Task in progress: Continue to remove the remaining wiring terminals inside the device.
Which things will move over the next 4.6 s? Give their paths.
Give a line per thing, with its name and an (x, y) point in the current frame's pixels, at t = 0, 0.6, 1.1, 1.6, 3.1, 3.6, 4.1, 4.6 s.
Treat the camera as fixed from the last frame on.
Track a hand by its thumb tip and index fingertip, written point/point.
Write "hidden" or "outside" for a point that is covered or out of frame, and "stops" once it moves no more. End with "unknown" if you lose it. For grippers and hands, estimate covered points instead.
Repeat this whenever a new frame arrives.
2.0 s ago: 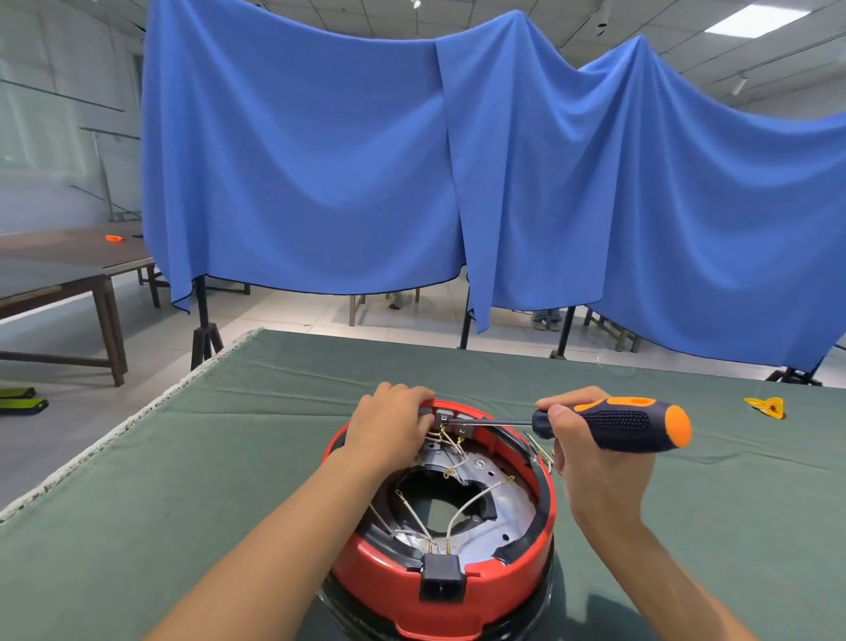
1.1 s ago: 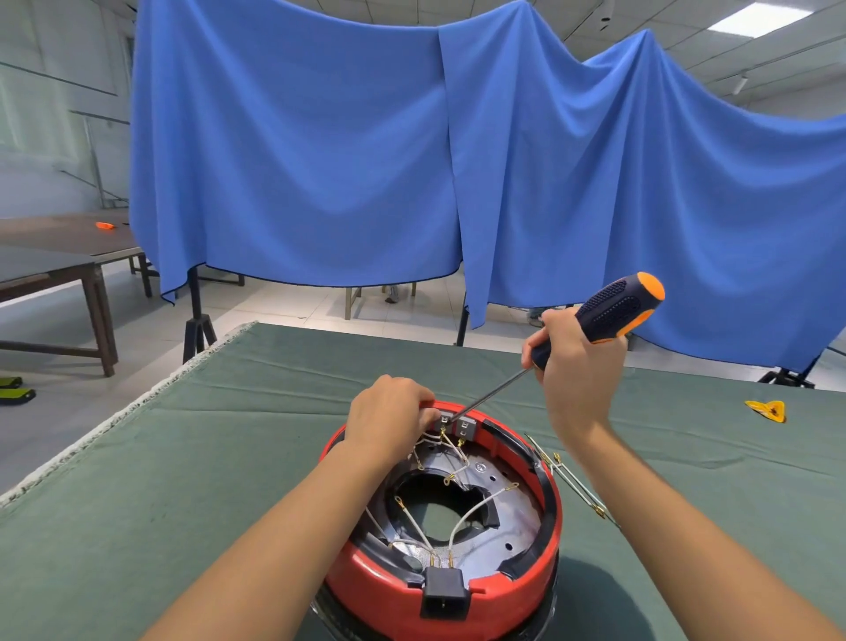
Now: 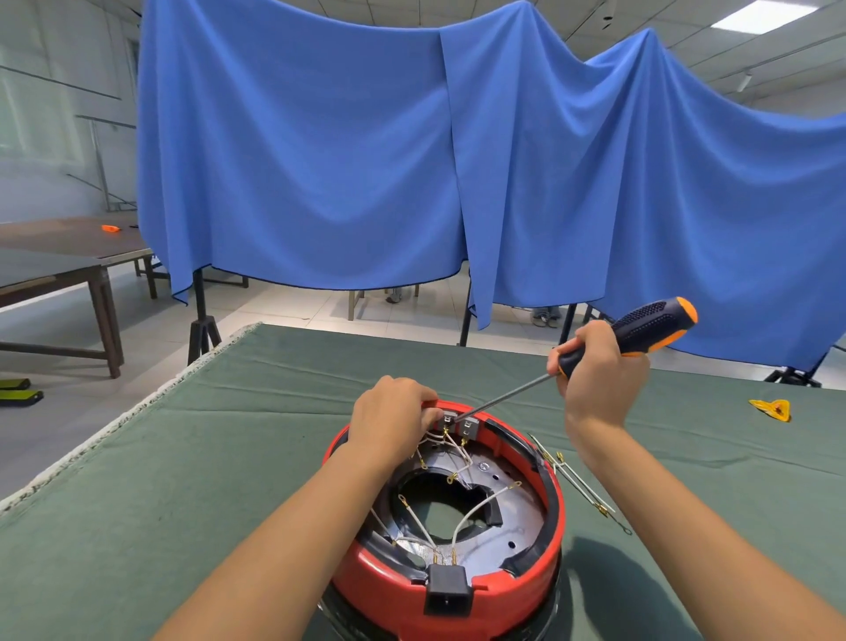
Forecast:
black and orange screwdriver: (590, 352) (573, 339) (594, 362) (583, 359) (595, 371) (580, 337) (565, 328) (584, 343)
right hand: (575, 331)/(568, 351) (559, 322)/(565, 337) (583, 340)/(569, 360) (573, 341)/(557, 353) (588, 344)/(576, 366) (563, 319)/(557, 339) (563, 303)/(560, 320) (579, 321)/(571, 341)

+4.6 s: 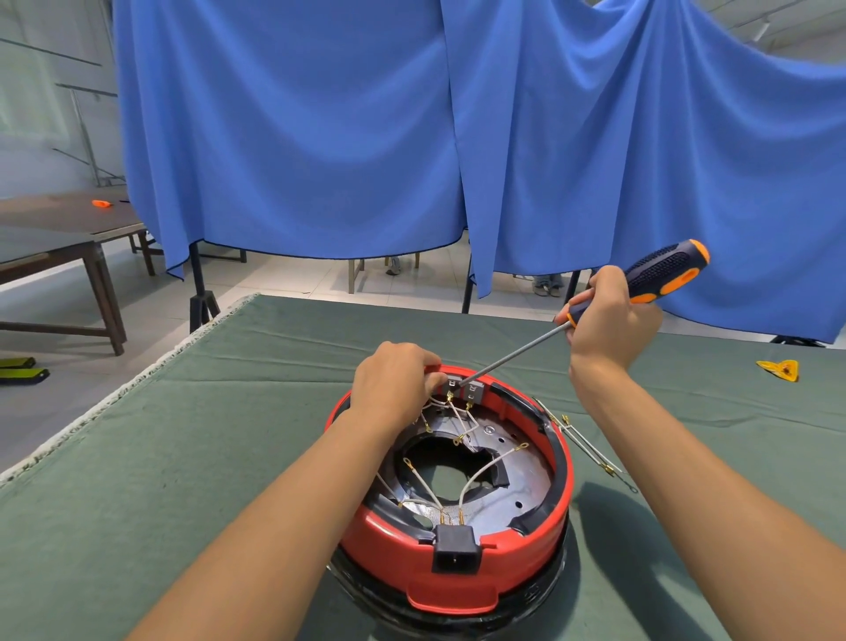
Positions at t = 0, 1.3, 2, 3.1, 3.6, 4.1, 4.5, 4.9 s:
black and orange screwdriver: (595, 301) (585, 300) (616, 338) (641, 354) (622, 355) (586, 285) (570, 296) (626, 304)
left hand: (445, 363)/(438, 365) (436, 366)/(440, 357) (408, 385)/(432, 364) (453, 373)/(442, 371) stops
right hand: (590, 278)/(581, 299) (579, 278)/(580, 293) (604, 313)/(585, 334) (620, 326)/(597, 351) (602, 330)/(581, 345) (575, 262)/(572, 288) (565, 276)/(567, 296) (615, 275)/(603, 305)

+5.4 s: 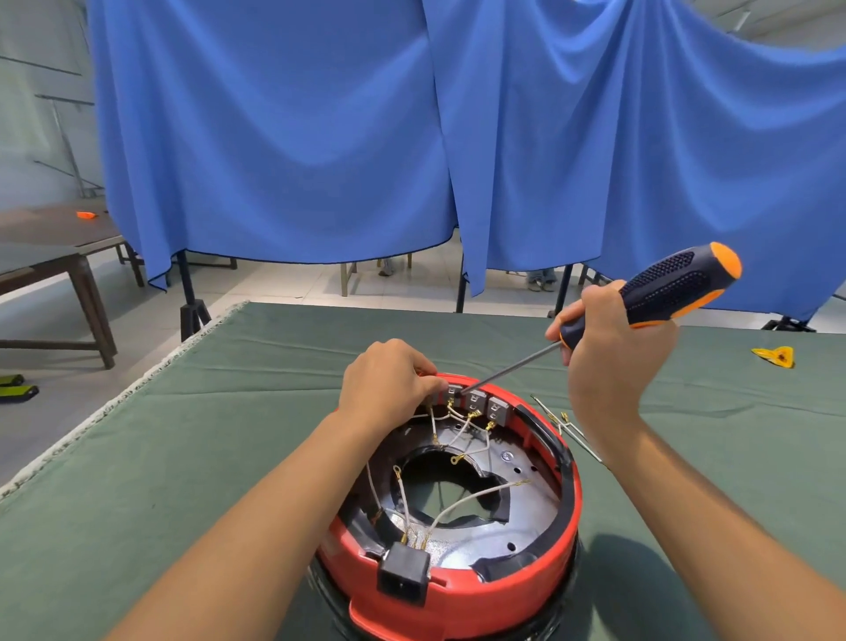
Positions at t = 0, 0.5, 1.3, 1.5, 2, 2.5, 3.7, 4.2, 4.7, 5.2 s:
black and orange screwdriver: (604, 317) (598, 314) (583, 299) (609, 293) (594, 305) (577, 297) (556, 357) (536, 369) (536, 371) (546, 374)
short white wire with brass terminals: hidden hidden hidden hidden hidden hidden hidden (454, 461) (480, 370) (494, 372)
left hand: (447, 374)/(437, 372) (447, 373)/(438, 373) (447, 372)/(438, 370) (447, 373)/(437, 371) (447, 374)/(438, 372) (447, 373)/(437, 370) (448, 438)/(453, 442) (432, 448)/(430, 444) (469, 366)/(460, 393) (487, 370)/(486, 375)
right hand: (584, 291)/(577, 313) (573, 292)/(570, 312) (573, 275)/(571, 293) (605, 261)/(603, 293) (577, 280)/(567, 304) (571, 272)/(567, 296) (510, 348)/(514, 343) (490, 364)/(498, 368) (492, 364)/(501, 369) (499, 377)/(508, 379)

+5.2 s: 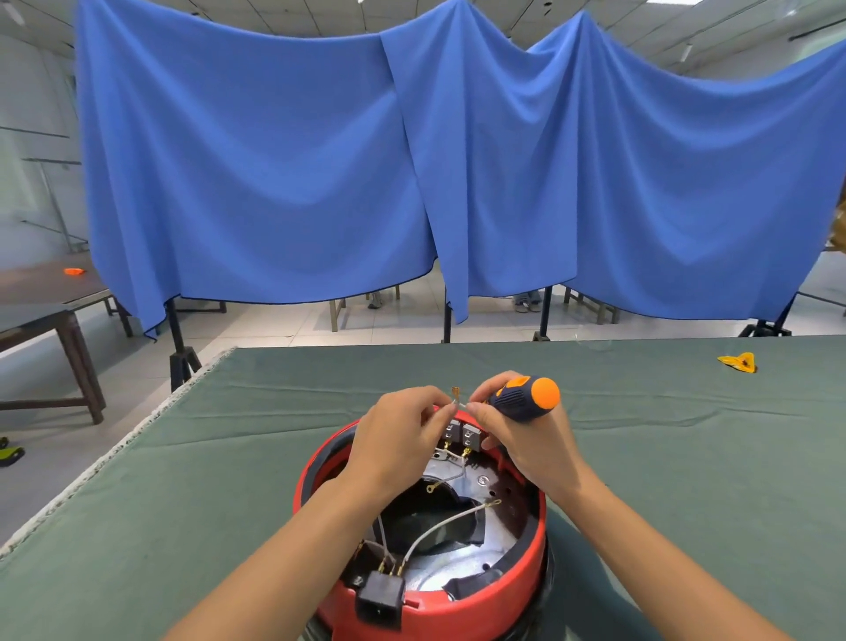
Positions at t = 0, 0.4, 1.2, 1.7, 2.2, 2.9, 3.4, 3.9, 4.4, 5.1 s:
black and orange screwdriver: (509, 399) (573, 374) (575, 379) (543, 368) (555, 366) (556, 370) (531, 336) (536, 318) (526, 340) (521, 308)
red and black cooker body: (420, 534) (420, 534) (421, 527) (418, 522) stops
short white wire with brass terminals: (457, 402) (525, 381) (548, 472) hidden hidden hidden hidden hidden hidden hidden
left hand: (456, 399)/(457, 404) (444, 422)/(445, 392) (403, 417)/(419, 393) (374, 437)/(389, 404) (385, 428)/(414, 394) (398, 425)/(421, 381) (400, 406)/(420, 378) stops
right hand: (469, 405)/(474, 406) (537, 374)/(541, 380) (538, 368)/(546, 379) (514, 356)/(513, 361) (543, 341)/(526, 359) (535, 346)/(527, 365) (508, 323)/(509, 344) (520, 300)/(521, 318) (501, 328)/(498, 347) (512, 289)/(515, 304)

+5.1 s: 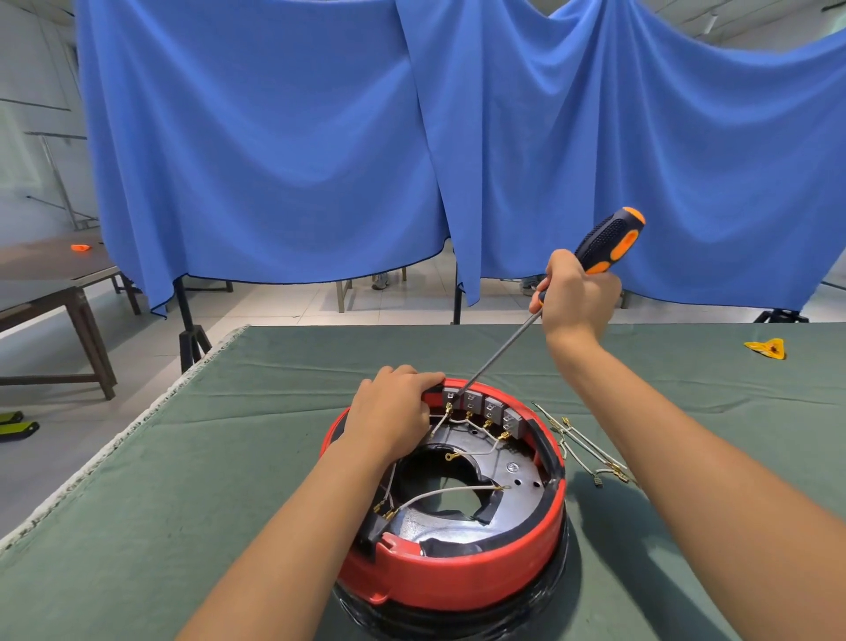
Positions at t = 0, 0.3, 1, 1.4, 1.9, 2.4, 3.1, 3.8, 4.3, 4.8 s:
black and orange screwdriver: (558, 287) (583, 298) (522, 370) (493, 387) (496, 387) (503, 387) (576, 390) (603, 358) (616, 353) (584, 361)
red and black cooker body: (444, 504) (444, 504) (444, 504) (444, 504) (444, 504) (444, 504) (440, 492) (417, 487) (413, 495) (420, 498)
short white wire with brass terminals: (440, 423) (440, 423) (440, 423) (426, 476) (444, 418) (463, 355) hidden hidden hidden hidden
left hand: (418, 390)/(443, 358) (419, 390)/(444, 360) (429, 404)/(422, 420) (432, 425)/(415, 433) (434, 441)/(416, 425) (469, 359)/(479, 371) (484, 415)/(480, 368) (419, 398)/(412, 374) (430, 382)/(392, 381) (427, 387)/(396, 390)
right hand: (549, 266)/(552, 282) (570, 283)/(572, 296) (488, 363)/(491, 356) (462, 392)/(470, 385) (463, 394)/(471, 387) (462, 392)/(474, 382) (559, 400)/(564, 396) (553, 348)/(556, 357) (582, 341)/(569, 356) (552, 352)/(543, 364)

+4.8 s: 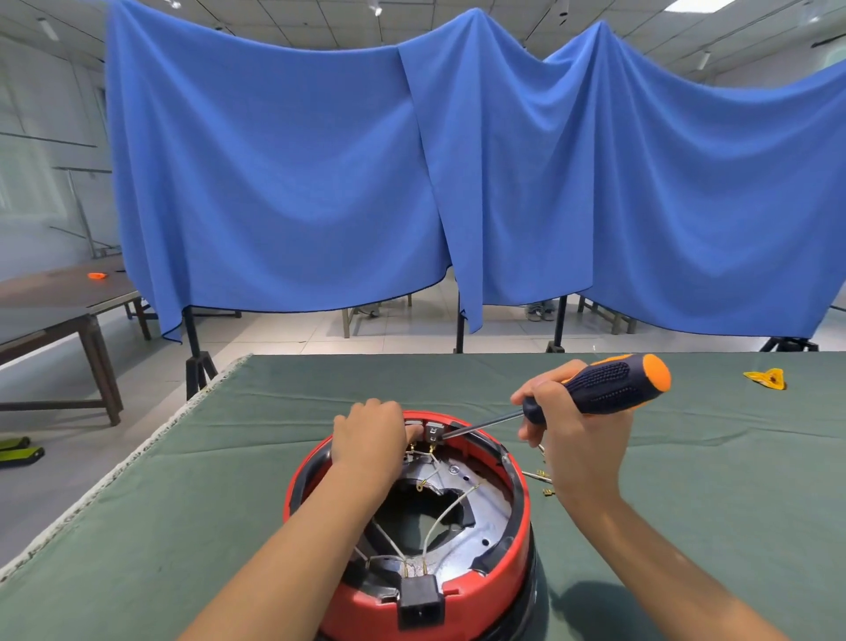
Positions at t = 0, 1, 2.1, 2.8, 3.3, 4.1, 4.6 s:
black and orange screwdriver: (562, 398) (545, 341) (553, 376) (555, 374) (555, 342) (565, 354) (564, 349)
left hand: (418, 418)/(389, 422) (417, 419)/(421, 397) (427, 409)/(419, 409) (433, 407)/(410, 421) (435, 407)/(411, 419) stops
right hand: (530, 389)/(524, 399) (530, 327)/(536, 344) (529, 359)/(528, 378) (529, 359)/(534, 376) (545, 326)/(549, 340) (550, 335)/(553, 354) (554, 332)/(553, 349)

